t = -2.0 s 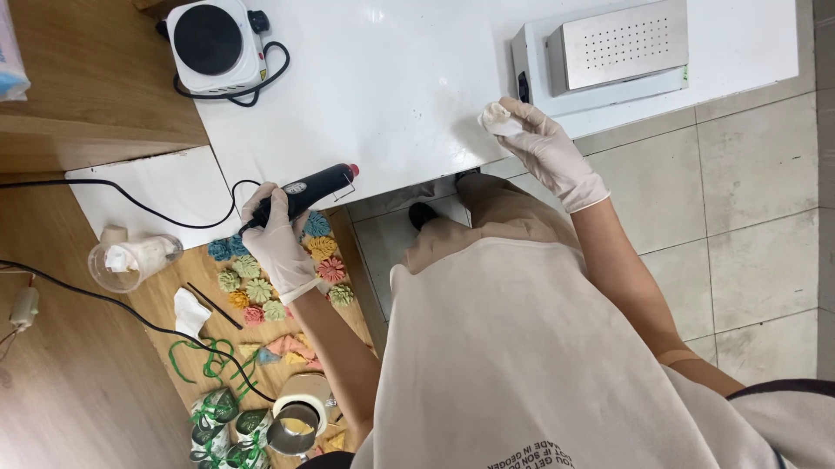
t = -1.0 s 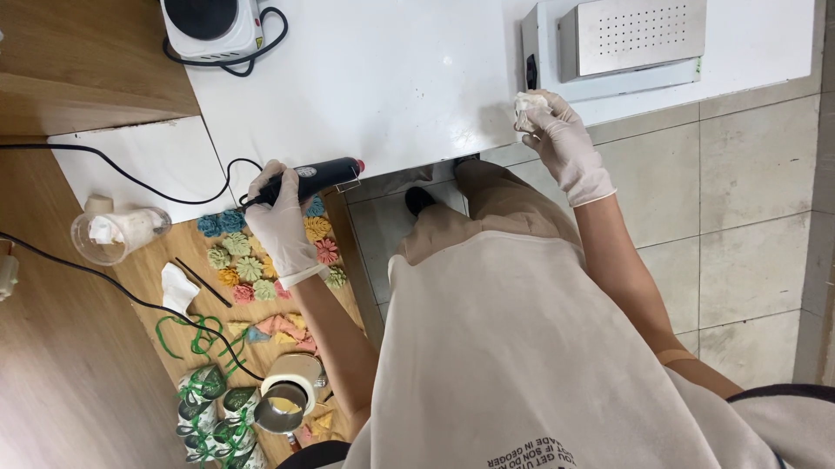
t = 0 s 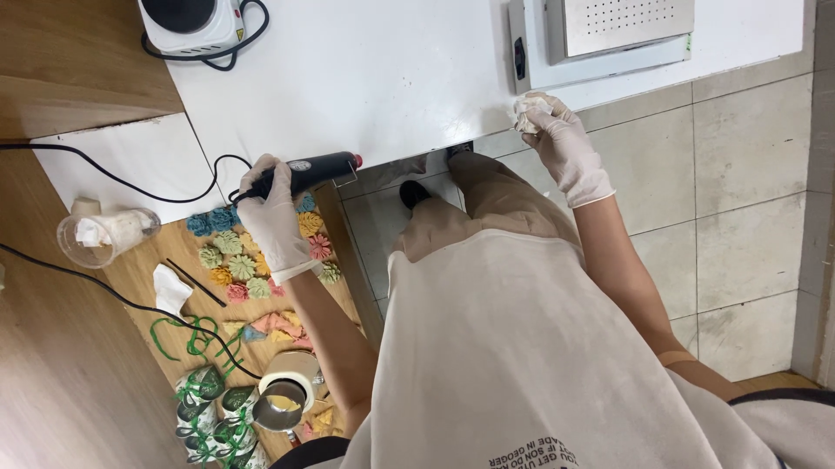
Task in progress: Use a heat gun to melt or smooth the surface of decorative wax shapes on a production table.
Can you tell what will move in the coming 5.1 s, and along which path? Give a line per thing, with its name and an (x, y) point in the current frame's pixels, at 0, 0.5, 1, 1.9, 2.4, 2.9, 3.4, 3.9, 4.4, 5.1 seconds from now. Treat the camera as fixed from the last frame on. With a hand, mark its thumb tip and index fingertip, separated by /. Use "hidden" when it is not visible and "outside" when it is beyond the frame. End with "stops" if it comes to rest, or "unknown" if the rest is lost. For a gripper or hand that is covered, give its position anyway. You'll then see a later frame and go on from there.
black heat gun with red nozzle: (305, 175) (308, 175) (309, 175) (327, 170) (303, 150) (295, 136) (287, 146) (243, 183) (250, 199) (289, 205)
crumpled white tissue: (528, 115) (523, 115) (523, 117) (526, 114) (527, 111) (527, 102) (505, 82) (481, 92) (492, 114) (498, 94)
left hand: (282, 165)/(275, 160) (283, 164)/(276, 160) (284, 165)/(278, 162) (309, 157)/(303, 151) (278, 143)/(270, 136) (272, 128)/(264, 123) (263, 142)/(257, 137) (204, 202)/(194, 185) (217, 197)/(214, 192) (234, 223)/(240, 208)
right hand: (532, 109)/(530, 98) (527, 109)/(522, 102) (524, 112)/(521, 103) (530, 111)/(527, 100) (530, 106)/(527, 96) (528, 98)/(524, 91) (504, 79)/(499, 76) (479, 97)/(469, 78) (493, 116)/(494, 108) (497, 103)/(484, 85)

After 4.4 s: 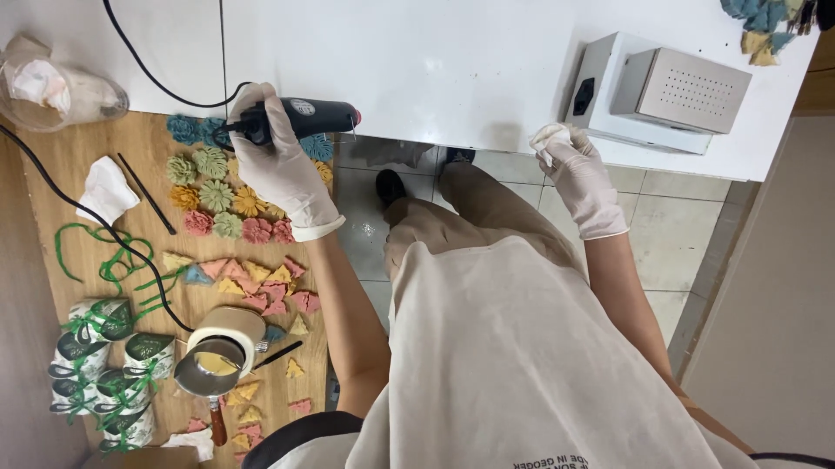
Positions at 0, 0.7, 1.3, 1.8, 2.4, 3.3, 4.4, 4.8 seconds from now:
black heat gun with red nozzle: (300, 119) (341, 142) (329, 125) (334, 103) (327, 102) (344, 119) (339, 107) (334, 92)
crumpled white tissue: (549, 141) (553, 127) (523, 109) (549, 98) (556, 96) (523, 91) (531, 79) (536, 78)
left hand: (270, 99)/(263, 94) (279, 135)/(288, 122) (270, 113)/(287, 102) (283, 72)/(292, 69) (290, 66)/(290, 72) (309, 85)/(310, 86) (303, 69)/(305, 77) (294, 53)/(292, 56)
right hand: (549, 143)/(554, 136) (550, 134)/(543, 114) (529, 111)/(518, 94) (555, 98)/(548, 83) (559, 98)/(553, 85) (532, 91)/(522, 77) (535, 80)/(527, 66) (542, 78)/(534, 63)

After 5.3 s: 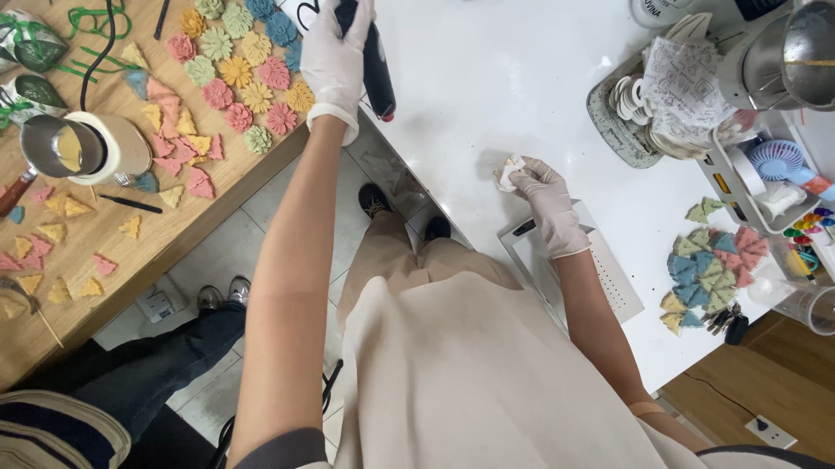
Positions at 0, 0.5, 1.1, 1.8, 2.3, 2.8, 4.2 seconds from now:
black heat gun with red nozzle: (369, 57) (364, 60) (362, 71) (377, 83) (343, 97) (330, 125) (328, 149)
crumpled white tissue: (510, 173) (503, 169) (494, 161) (533, 150) (448, 90) (377, 27) (410, 112)
left hand: (367, 2)/(362, 5) (343, 14)/(334, 24) (342, 28)/(334, 38) (365, 45)/(358, 46) (318, 74)/(318, 61) (304, 140)/(298, 115) (313, 143)/(304, 124)
right hand: (514, 176)/(513, 162) (507, 173)/(511, 159) (498, 164)/(499, 148) (536, 153)/(538, 136) (453, 91)/(451, 79) (377, 25)/(371, 18) (410, 119)/(405, 117)

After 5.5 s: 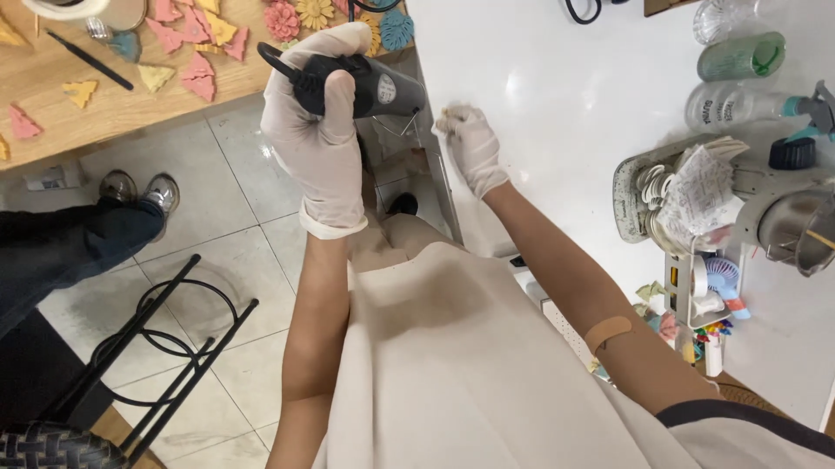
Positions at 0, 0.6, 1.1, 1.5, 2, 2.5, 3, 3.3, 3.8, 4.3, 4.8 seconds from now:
black heat gun with red nozzle: (367, 89) (486, 82) (477, 84) (473, 90) (474, 88) (475, 86) (480, 84) (483, 76) (491, 77) stops
crumpled white tissue: (446, 122) (461, 200) stops
left hand: (344, 70)/(339, 42) (489, 43)/(466, 47) (468, 41)/(456, 46) (467, 47)/(450, 53) (464, 39)/(455, 47) (489, 24)/(463, 14) (487, 25)/(473, 19) (482, 22)/(470, 25) (491, 21)/(482, 22) (497, 23)/(487, 29) (499, 23)/(483, 15)
right hand: (443, 127)/(439, 124) (462, 208)/(455, 202) (462, 210)/(458, 205) stops

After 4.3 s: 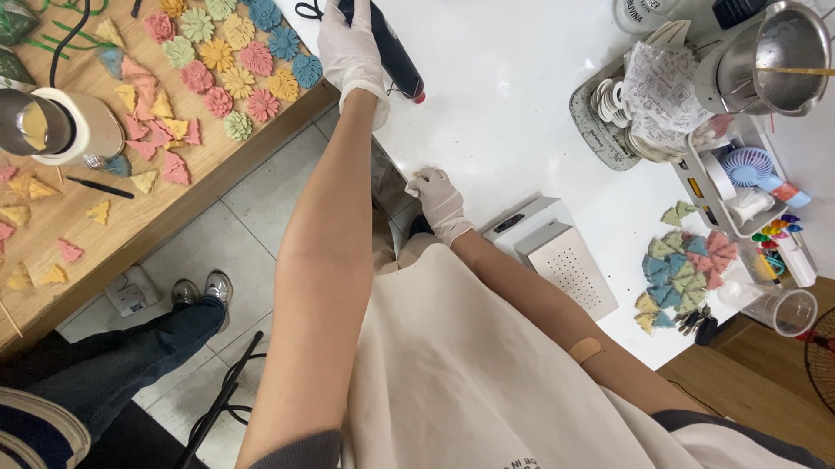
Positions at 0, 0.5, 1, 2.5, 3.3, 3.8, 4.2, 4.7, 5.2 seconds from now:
black heat gun with red nozzle: (385, 46) (388, 49) (392, 50) outside outside outside outside outside outside
crumpled white tissue: (415, 184) (415, 185) (419, 186) (437, 72) (417, 80) (387, 78) (384, 76) (392, 71) (398, 68)
left hand: outside/(360, 5) outside outside outside outside outside outside outside outside
right hand: (417, 189)/(411, 188) (416, 190)/(411, 188) (419, 190)/(415, 189) (432, 64)/(437, 73) (417, 89)/(410, 74) (389, 86)/(383, 71) (385, 89)/(379, 81) (389, 83)/(386, 75) (392, 78)/(389, 69)

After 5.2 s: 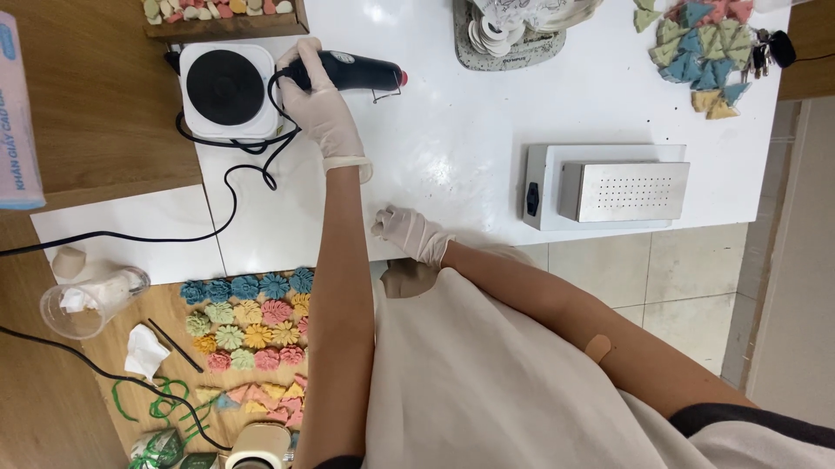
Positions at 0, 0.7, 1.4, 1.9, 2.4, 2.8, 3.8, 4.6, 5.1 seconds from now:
black heat gun with red nozzle: (348, 73) (351, 67) (342, 157) (312, 241) (293, 262) (309, 235) (350, 172) (331, 186) (338, 184)
crumpled white tissue: (380, 224) (382, 222) (388, 224) (406, 226) (411, 224) (403, 222) (387, 216) stops
left hand: (305, 44)/(313, 44) (317, 33)/(325, 37) (261, 126)/(274, 116) (249, 218)/(245, 202) (253, 237)/(249, 237) (255, 213)/(254, 214) (297, 148)/(292, 154) (271, 163)/(271, 169) (243, 183)/(280, 159)
right hand: (384, 235)/(376, 232) (387, 231)/(379, 228) (391, 234)/(381, 231) (409, 230)/(401, 225) (405, 224)/(407, 218) (398, 222)/(397, 222) (386, 223)/(385, 213) stops

